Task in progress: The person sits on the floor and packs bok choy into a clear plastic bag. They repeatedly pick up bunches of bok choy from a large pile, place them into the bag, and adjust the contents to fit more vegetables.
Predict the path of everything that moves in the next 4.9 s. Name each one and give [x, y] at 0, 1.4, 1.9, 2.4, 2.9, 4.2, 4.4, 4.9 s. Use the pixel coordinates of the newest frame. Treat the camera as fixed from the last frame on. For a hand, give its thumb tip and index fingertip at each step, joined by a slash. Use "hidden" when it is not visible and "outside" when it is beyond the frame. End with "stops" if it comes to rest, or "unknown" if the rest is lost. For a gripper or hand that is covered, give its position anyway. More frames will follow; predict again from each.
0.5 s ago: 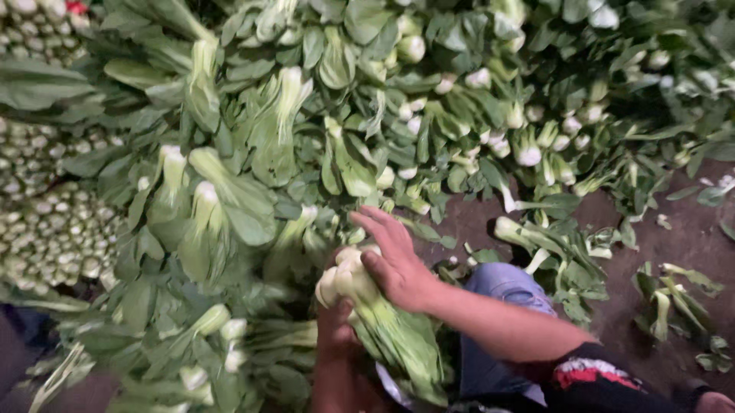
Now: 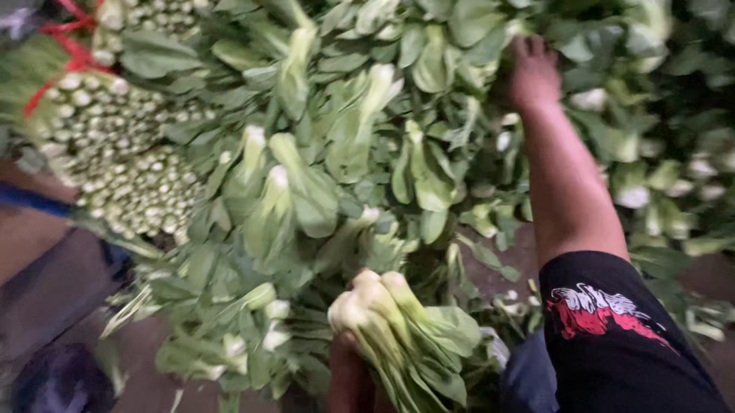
bunch of bok choy: [396, 333] [412, 345] [390, 370] [395, 355] [426, 340] [446, 358] [443, 349] [443, 345]
small bok choy head: [510, 48] [425, 294] hidden hidden hidden hidden hidden hidden
bok choy head: hidden [512, 127] [502, 113] [529, 148] [517, 308] [490, 369] [488, 360] [487, 355]
left hand: [344, 322]/[365, 289] [376, 330]/[376, 289] [369, 329]/[383, 289] [374, 323]/[387, 283] [394, 304]/[404, 260] [420, 335]/[427, 287] [414, 333]/[425, 291] [415, 327]/[427, 289]
right hand: [512, 66]/[514, 22] [411, 293]/[425, 243] [505, 99]/[529, 112] [529, 132]/[540, 114] [505, 299]/[506, 234] [483, 363]/[479, 295] [475, 348]/[498, 266] [474, 334]/[501, 263]

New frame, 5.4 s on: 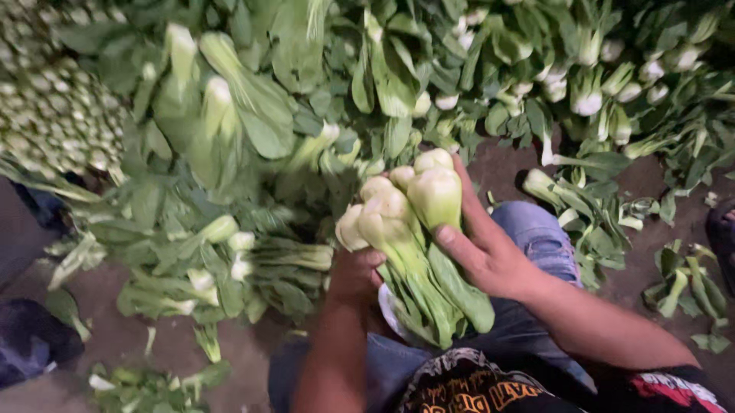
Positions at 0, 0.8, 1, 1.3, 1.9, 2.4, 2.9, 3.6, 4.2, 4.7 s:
bunch of bok choy: [413, 247] [454, 224] [492, 253] [484, 310] [453, 286] [427, 309] [421, 329] [425, 331] [427, 340] [429, 333]
clear plastic bag: [392, 312] [392, 312] [425, 287] [427, 286] [417, 287] [434, 291] [430, 294] [427, 291] [432, 297] [437, 298]
left hand: [380, 232]/[385, 198] [412, 290]/[380, 235] [399, 302]/[374, 285] [401, 297]/[400, 296] [392, 313]/[387, 302] [398, 333]/[393, 326] [386, 331]/[384, 327] [389, 331]/[387, 325] [396, 343]/[392, 337] [415, 364]/[415, 365]
right hand: [437, 230]/[449, 158] [448, 242]/[452, 192] [480, 259]/[489, 223] [472, 333]/[483, 274] [455, 298]/[458, 238] [433, 324]/[405, 274] [435, 339]/[404, 293] [429, 346]/[407, 304] [422, 344]/[398, 318] [432, 320]/[411, 307]

